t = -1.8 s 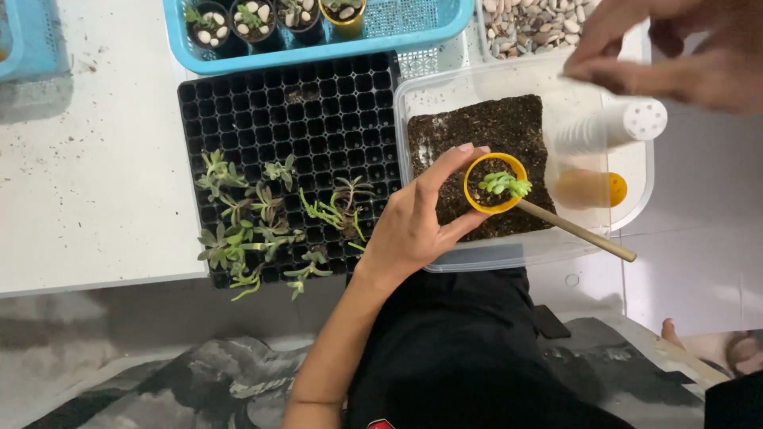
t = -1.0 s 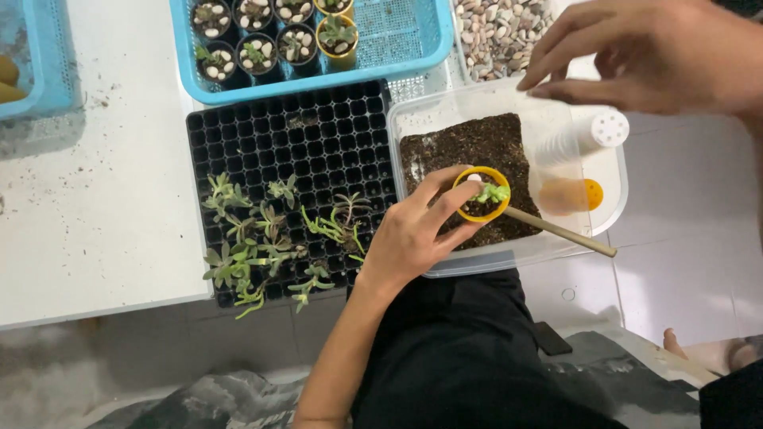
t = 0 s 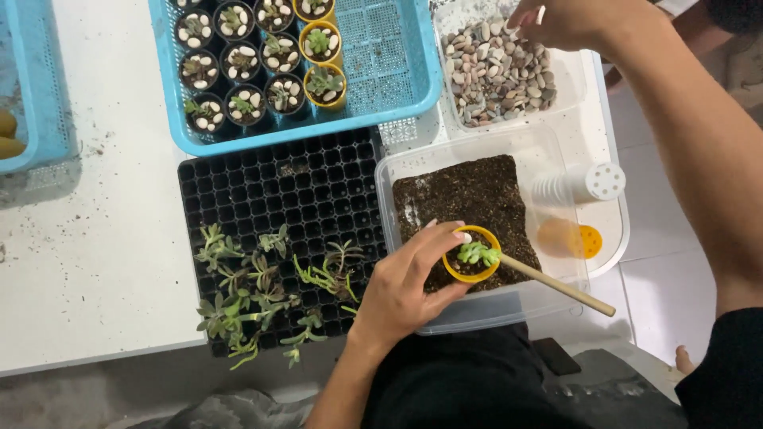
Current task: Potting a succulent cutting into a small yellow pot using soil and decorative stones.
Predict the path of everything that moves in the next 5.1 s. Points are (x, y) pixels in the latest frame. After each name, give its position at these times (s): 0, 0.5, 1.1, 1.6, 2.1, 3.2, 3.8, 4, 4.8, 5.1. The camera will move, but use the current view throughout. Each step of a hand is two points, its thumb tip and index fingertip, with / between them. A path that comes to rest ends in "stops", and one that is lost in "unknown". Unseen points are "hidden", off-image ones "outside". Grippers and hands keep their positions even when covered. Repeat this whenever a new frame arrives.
yellow pot with succulent: (472, 254) (473, 252) (472, 251) (470, 254) (468, 251) (462, 254) (466, 258) (468, 255) (464, 245) (457, 245)
white pebble: (465, 237) (466, 237) (465, 237) (463, 238) (462, 236) (457, 239) (462, 242) (463, 239) (457, 230) (449, 230)
right hand: (525, 24)/(509, 27) (494, 46)/(491, 46) (490, 72)/(486, 72) (552, 55)/(543, 62) (526, 65)/(538, 66) (502, 241)/(475, 229) (545, 79)/(556, 75) (556, 88)/(550, 84) (536, 75)/(539, 73) (548, 126)/(549, 109)

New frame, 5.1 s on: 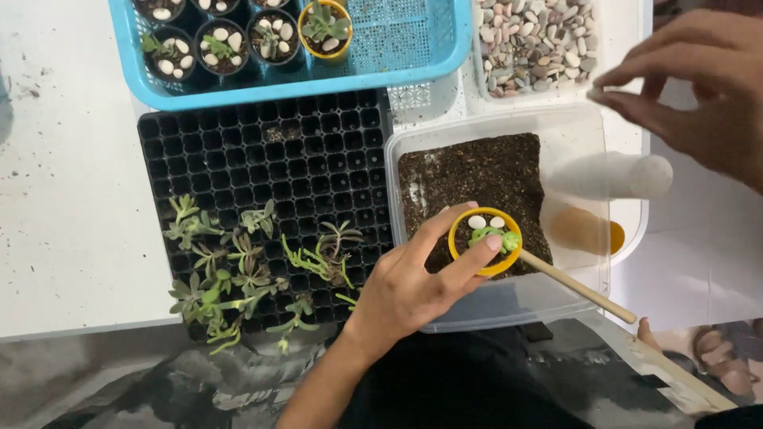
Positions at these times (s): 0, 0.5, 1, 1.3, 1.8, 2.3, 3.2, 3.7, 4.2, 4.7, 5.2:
yellow pot with succulent: (485, 241) (484, 241) (487, 241) (492, 241) (501, 253) stops
white pebble: (477, 222) (476, 222) (479, 223) (485, 224) (494, 234) (494, 232) (493, 231) (488, 237) stops
white pebble: (497, 222) (495, 222) (499, 224) (503, 223) (512, 234) (513, 233) (512, 231) (509, 233) stops
white pebble: hidden hidden hidden hidden hidden hidden (618, 88) (494, 254) (471, 246) hidden hidden
left hand: (490, 265)/(492, 243) (483, 268)/(467, 233) (484, 270)/(465, 227) (486, 272)/(470, 225) (493, 283)/(483, 231) (497, 280)/(484, 230) (492, 281)/(476, 228) (493, 278)/(447, 221) (489, 280)/(465, 239) (489, 278)/(481, 247) (490, 281)/(479, 251)
right hand: (600, 100)/(605, 79) (534, 268)/(526, 243) (555, 272)/(534, 249) (618, 103)/(634, 87) (608, 28)/(606, 16) (586, 31)/(621, 22) (636, 103)/(624, 83) (530, 267)/(506, 245) (565, 249)/(550, 219) (674, 144)/(661, 114) (618, 1)/outside

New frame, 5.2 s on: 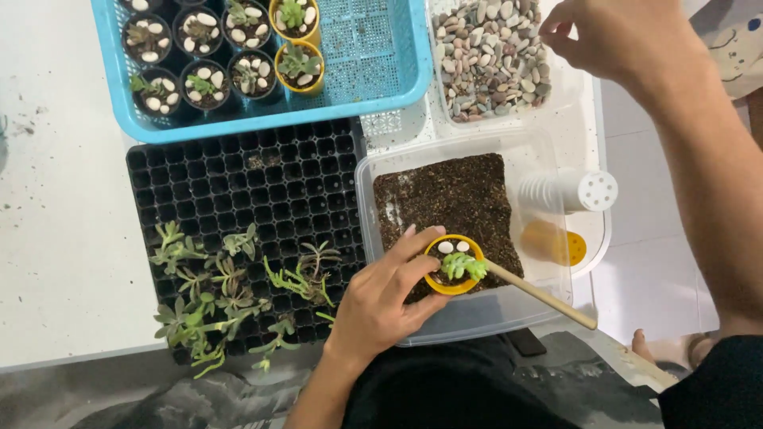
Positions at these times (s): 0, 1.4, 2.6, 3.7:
left hand: (452, 293)/(437, 265) (455, 293)/(436, 259) (452, 285)/(420, 242) (448, 293)/(414, 246)
right hand: (559, 37)/(557, 33) (541, 37)/(561, 45) (508, 268)/(476, 277) (596, 334)/(567, 309)

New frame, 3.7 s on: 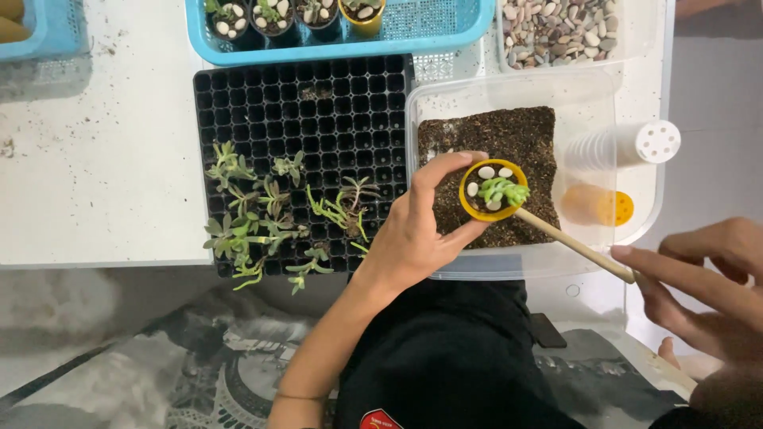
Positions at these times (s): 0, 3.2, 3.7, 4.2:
yellow pot with succulent: (494, 189) hidden hidden outside
right hand: (643, 282)/(617, 248) (487, 320)/(473, 319) (489, 326)/(473, 324) (495, 378)/(479, 369)

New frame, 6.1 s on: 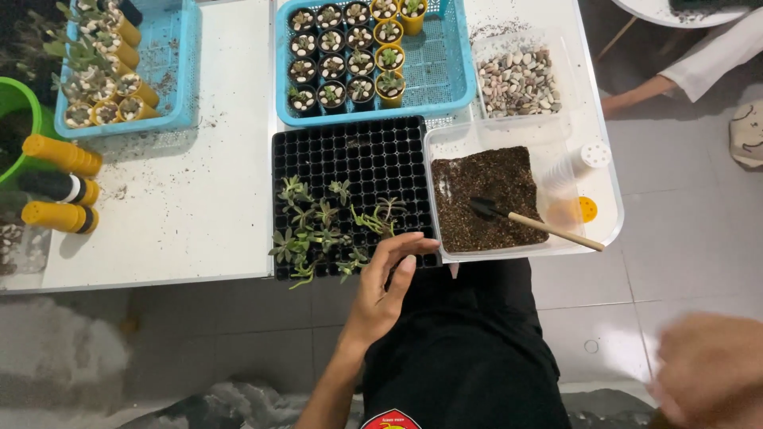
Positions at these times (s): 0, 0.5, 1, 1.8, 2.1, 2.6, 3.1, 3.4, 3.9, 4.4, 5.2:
short stack of yellow pots: (575, 211) (575, 211) (575, 211) (575, 211) (575, 211) (575, 211) (575, 211) (575, 211) (575, 211) (575, 211) (636, 194)
left hand: (410, 261)/(421, 235) (399, 243)/(413, 218) (389, 227)/(409, 204) (471, 248)/(483, 210) (450, 235)/(463, 200) (440, 207)/(447, 174) (445, 278)/(455, 224) (508, 258)/(514, 214) (447, 217)/(446, 187) (451, 218)/(452, 190) (459, 217)/(461, 188)

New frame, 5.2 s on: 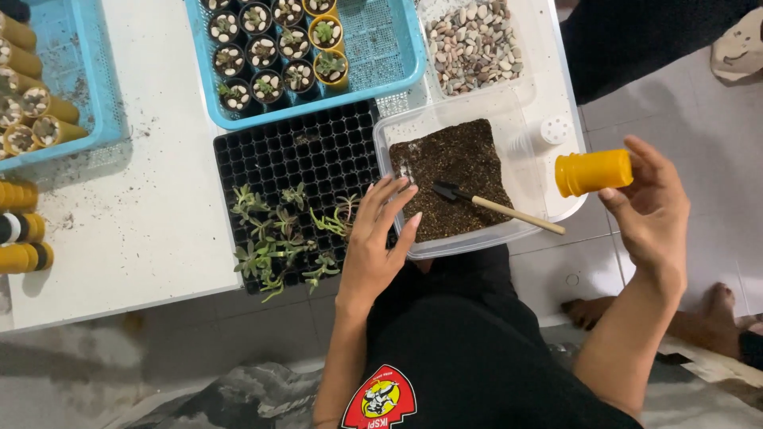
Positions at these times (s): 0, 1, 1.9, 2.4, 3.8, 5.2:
empty yellow pot: (575, 175) (437, 202) (389, 211) (385, 204) (365, 226) (428, 201)
short stack of yellow pots: (602, 170) (644, 159) (531, 189) (531, 189) (531, 189) hidden
small trowel with wooden handle: (497, 207) (497, 207) (497, 207) (466, 202) (472, 202) (492, 192)
left hand: (417, 221)/(417, 189) (438, 235)/(412, 186) (409, 240)/(372, 201) (406, 228)/(362, 197) (385, 242)/(334, 208) (442, 221)/(418, 176)
right hand: (602, 192)/(626, 143) (635, 179)/(678, 136) (576, 212)/(585, 161) (482, 208)/(477, 196) (478, 205)/(460, 208) (517, 181)/(482, 176)

